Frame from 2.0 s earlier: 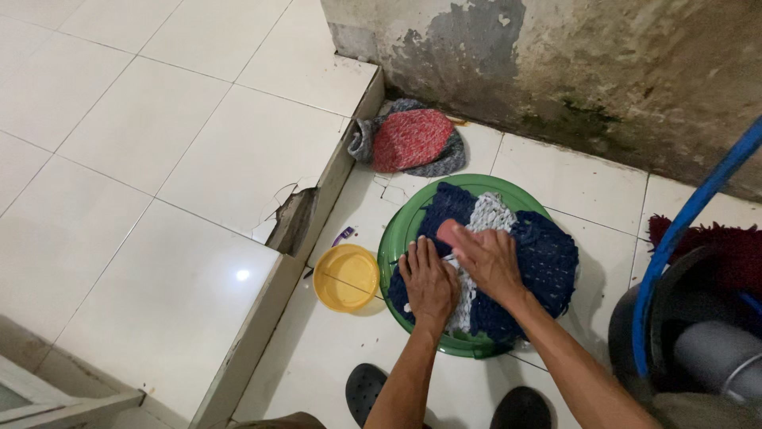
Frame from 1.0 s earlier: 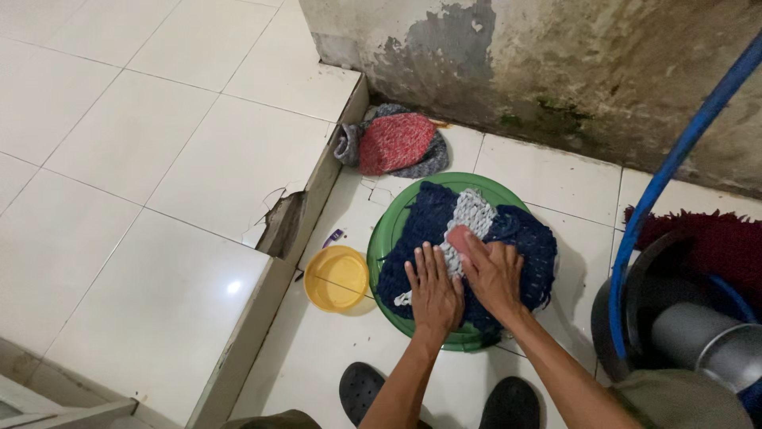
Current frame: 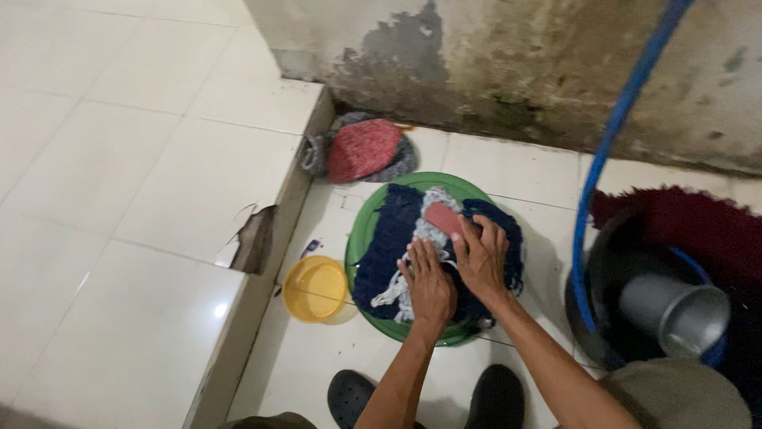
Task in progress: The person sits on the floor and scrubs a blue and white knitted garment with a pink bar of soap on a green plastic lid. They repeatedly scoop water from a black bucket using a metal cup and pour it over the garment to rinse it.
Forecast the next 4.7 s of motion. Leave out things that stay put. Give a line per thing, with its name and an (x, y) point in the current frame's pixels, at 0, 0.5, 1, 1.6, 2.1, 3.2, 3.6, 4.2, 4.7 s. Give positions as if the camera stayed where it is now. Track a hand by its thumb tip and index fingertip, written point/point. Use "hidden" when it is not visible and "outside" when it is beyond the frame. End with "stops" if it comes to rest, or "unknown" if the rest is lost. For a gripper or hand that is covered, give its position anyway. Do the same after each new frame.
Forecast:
gray cup with handle: (675, 312) (675, 312) (657, 309) (650, 313) (725, 320) (728, 292) (671, 252) (520, 221) (492, 224)
blue and white knitted garment: (433, 256) (413, 266) (409, 256) stops
left hand: (442, 272)/(424, 242) (492, 277)/(484, 246) (619, 318)/(630, 290) (656, 350)/(667, 317) (648, 336)/(648, 307) (674, 286)/(668, 258) (615, 244)/(614, 214) (472, 228)/(465, 200) (444, 239)/(440, 223)
right hand: (455, 238)/(462, 218) (625, 278)/(633, 276) (685, 338)/(713, 351) (672, 351)/(684, 357) (692, 350)/(711, 355) (727, 338)/(715, 368) (676, 302)/(668, 327) (532, 267)/(538, 283) (496, 268)/(509, 274)

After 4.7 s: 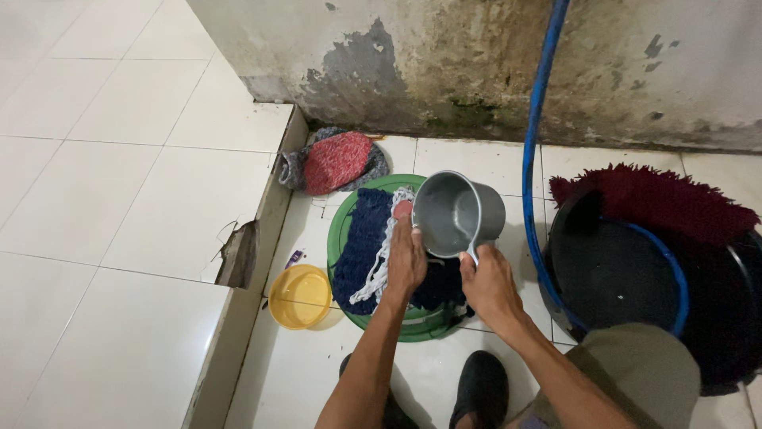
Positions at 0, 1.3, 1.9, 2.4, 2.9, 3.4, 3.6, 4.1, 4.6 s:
gray cup with handle: (456, 214) (502, 226) (500, 222) (466, 214) (435, 204) (426, 201) (438, 202) (489, 215) (663, 230)
blue and white knitted garment: (387, 256) (403, 256) (406, 257) (400, 256) (406, 257) (405, 257) (405, 256) (408, 256) (423, 257)
left hand: (415, 233)/(411, 219) (458, 260)/(441, 229) (461, 257)/(460, 246) (429, 247)/(415, 237) (409, 241)/(382, 222) (413, 248)/(395, 229) (423, 248)/(411, 235) (445, 255)/(444, 247) (542, 285)/(549, 270)
right hand: (462, 254)/(475, 259) (507, 272)/(521, 273) (502, 271)/(513, 272) (471, 265)/(482, 267) (441, 256)/(454, 256) (439, 258)/(450, 256) (449, 260)/(460, 258) (505, 264)/(516, 275) (632, 282)/(627, 293)

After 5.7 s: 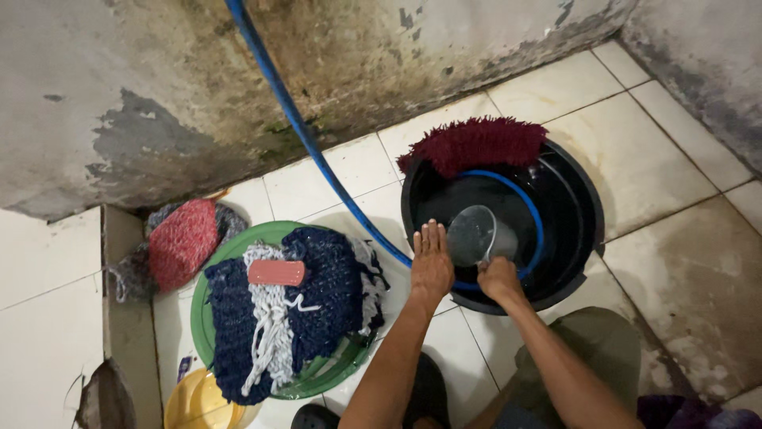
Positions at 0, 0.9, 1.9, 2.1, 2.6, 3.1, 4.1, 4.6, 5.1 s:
gray cup with handle: (479, 237) (458, 221) (315, 256) (312, 251) (303, 244) (328, 244) (350, 254) (431, 213) (497, 221)
blue and white knitted garment: (289, 310) (289, 310) (273, 313) (275, 311) (279, 312) (281, 313) (286, 306) stops
left hand: (445, 257)/(438, 224) (408, 235)/(407, 220) (278, 311)/(242, 303) (279, 309)/(242, 299) (276, 306)/(239, 297) (279, 303)/(249, 291) (316, 293)/(302, 278) (373, 264)/(371, 248) (436, 262)/(430, 238)
right hand: (481, 264)/(488, 267) (464, 273)/(467, 286) (306, 329)/(316, 311) (303, 325)/(311, 307) (294, 320)/(303, 303) (321, 314)/(328, 299) (370, 321)/(376, 311) (436, 289)/(446, 286) (499, 260)/(514, 259)

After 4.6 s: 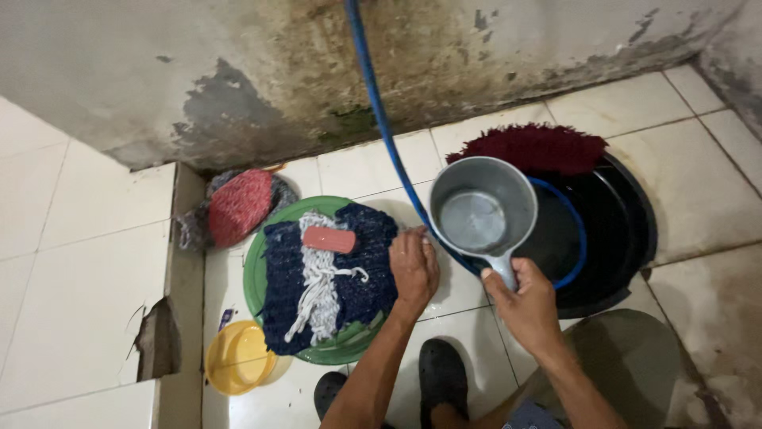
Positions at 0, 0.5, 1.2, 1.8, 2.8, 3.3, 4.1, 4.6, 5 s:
pink bar of soap: (329, 240) (329, 240) (329, 240) (329, 240) (320, 237) (319, 230) (315, 260) (306, 258) (296, 247)
gray cup with handle: (482, 207) (547, 228) (551, 249) (517, 242) stops
left hand: (425, 242)/(426, 227) (481, 255)/(478, 231) (473, 252)/(473, 233) (314, 275)/(304, 264) (297, 295)/(269, 278) (296, 296)/(268, 278) stops
right hand: (486, 273)/(495, 273) (546, 263)/(562, 265) (542, 275)/(558, 265) (363, 270)/(368, 247) (305, 264)/(297, 233) (299, 255)/(294, 227) (298, 280)/(282, 254) (289, 280)/(270, 257) (276, 267)/(259, 244)

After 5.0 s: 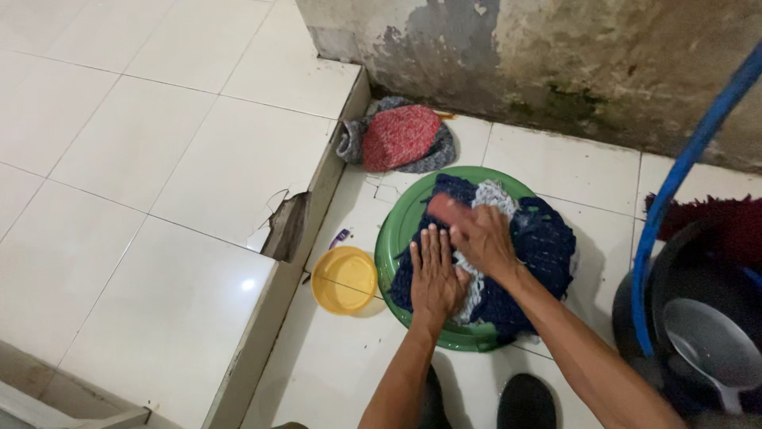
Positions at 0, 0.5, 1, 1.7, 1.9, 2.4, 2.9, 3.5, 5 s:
pink bar of soap: (449, 211) (440, 199) (445, 215) (493, 202) (485, 213) (468, 231) (458, 243) (454, 222) (455, 209)
left hand: (458, 267)/(442, 231) (457, 269)/(439, 232) (458, 269)/(442, 231) (460, 264)/(441, 229) (467, 261)/(441, 229) (463, 260)/(429, 229) (459, 263)/(423, 238) (460, 273)/(426, 240) (453, 269)/(414, 235)
right hand: (454, 231)/(451, 201) (445, 219)/(439, 189) (450, 233)/(445, 207) (495, 229)/(498, 200) (486, 237)/(489, 207) (475, 257)/(473, 229) (465, 268)/(460, 240) (460, 249)/(456, 221) (458, 236)/(454, 209)

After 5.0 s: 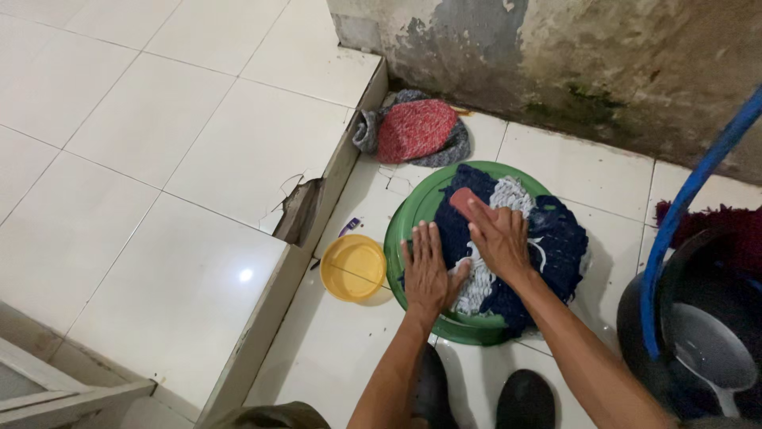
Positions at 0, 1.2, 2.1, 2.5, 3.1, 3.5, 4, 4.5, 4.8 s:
pink bar of soap: (469, 204) (462, 201) (444, 233) (457, 208) (440, 238) (454, 223) (444, 226) (442, 220) (434, 236)
left hand: (465, 261)/(429, 225) (453, 262)/(418, 235) (450, 256)/(416, 230) (445, 260)/(417, 236) (450, 274)/(414, 245) (463, 287)/(405, 248) (460, 283)/(404, 248) stops
right hand: (472, 230)/(470, 202) (463, 223)/(462, 197) (450, 255)/(445, 229) (461, 230)/(459, 205) (449, 260)/(444, 233) (458, 246)/(457, 219) (448, 250)/(448, 223) (446, 242)/(445, 217) (442, 258)/(436, 233)

